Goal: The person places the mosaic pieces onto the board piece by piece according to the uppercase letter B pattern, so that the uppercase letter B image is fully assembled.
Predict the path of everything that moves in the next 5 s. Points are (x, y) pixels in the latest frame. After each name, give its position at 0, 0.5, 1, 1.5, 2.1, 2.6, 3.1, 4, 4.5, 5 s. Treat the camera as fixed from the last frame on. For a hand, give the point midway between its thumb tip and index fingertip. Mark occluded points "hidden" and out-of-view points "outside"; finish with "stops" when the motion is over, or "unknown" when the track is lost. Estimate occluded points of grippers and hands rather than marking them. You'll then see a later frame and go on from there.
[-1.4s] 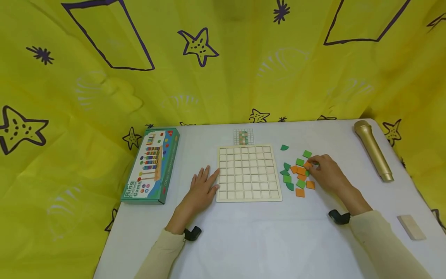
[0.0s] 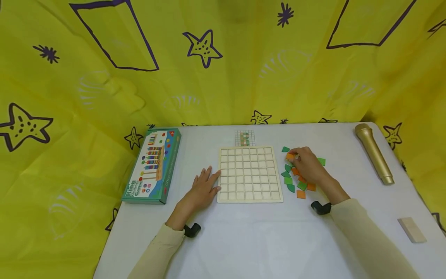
orange square tile: (291, 157) (251, 156) (240, 157) stops
green square tile: (308, 155) (308, 155) (308, 155) (308, 155) (308, 155) (307, 154) (306, 153) (302, 149) (286, 145) (253, 157)
right hand: (293, 156) (255, 155) (243, 156) (241, 159) (257, 153) (302, 146) (308, 153) (305, 150) (289, 145) (256, 157)

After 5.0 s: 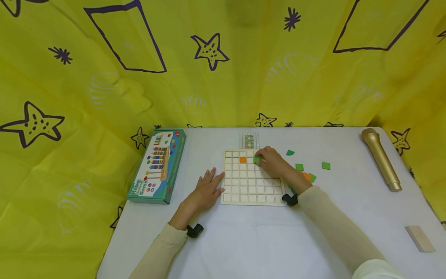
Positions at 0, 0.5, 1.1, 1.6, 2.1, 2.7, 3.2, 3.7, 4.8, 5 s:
dark green quarter-circle tile: (290, 153) (290, 153) (290, 153) (290, 153) (288, 151) (290, 152) (289, 153) (272, 155) (258, 160) (258, 161)
right hand: (260, 159) (253, 161) (259, 159) (292, 152) (291, 152) (293, 151) (291, 153) (275, 155) (259, 163) (260, 162)

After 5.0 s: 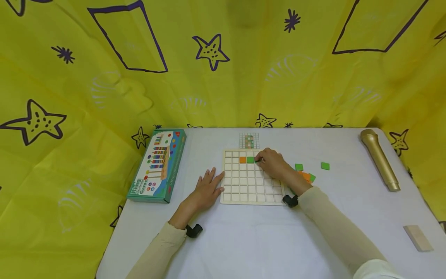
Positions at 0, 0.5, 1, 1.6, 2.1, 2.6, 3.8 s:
green square tile: (325, 166) (325, 166) (325, 166) (326, 165) (322, 163) (296, 157) (242, 167)
right hand: (260, 162) (298, 153) (331, 161) (329, 165) (325, 164) (299, 158) (246, 168)

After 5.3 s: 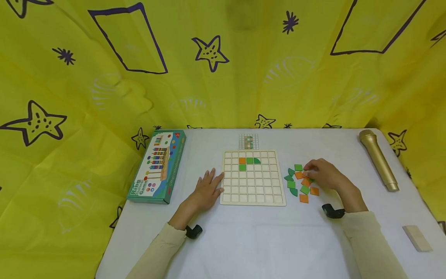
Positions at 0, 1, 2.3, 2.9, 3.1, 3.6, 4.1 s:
orange square tile: (306, 175) (308, 165) (265, 167) (257, 167) stops
right hand: (308, 172) (311, 165) (267, 166) (261, 169) (262, 169) (278, 166) (304, 173)

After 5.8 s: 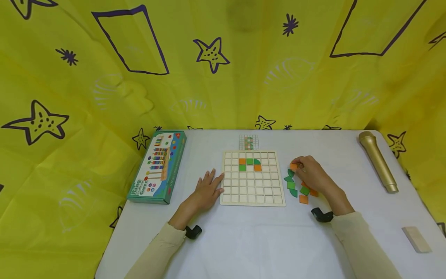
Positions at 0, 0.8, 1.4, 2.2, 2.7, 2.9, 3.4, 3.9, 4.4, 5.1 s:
orange square tile: (293, 167) (248, 176) (242, 175) stops
green square tile: (297, 167) (297, 167) (297, 167) (296, 164) (296, 163) (294, 161) (292, 164) (288, 163) (262, 169) (250, 175)
right hand: (296, 167) (250, 177) (246, 177) (285, 158) (302, 164) (299, 163) (295, 165) (291, 163) (265, 169) (254, 177)

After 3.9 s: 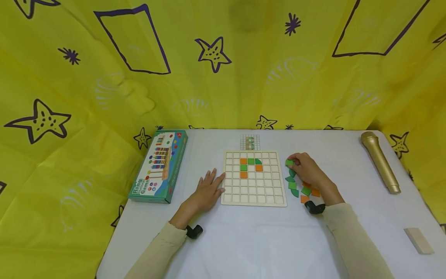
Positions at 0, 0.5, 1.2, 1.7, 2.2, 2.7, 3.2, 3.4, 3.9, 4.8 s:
green square tile: (289, 163) (263, 169) (252, 175) stops
dark green quarter-circle tile: (292, 174) (292, 174) (292, 174) (292, 174) (293, 172) (291, 170) (292, 169) (292, 168) (284, 169) (260, 174)
right hand: (292, 163) (266, 169) (255, 177) (266, 176) (293, 171) (294, 169) (293, 170) (293, 170) (284, 171) (260, 177)

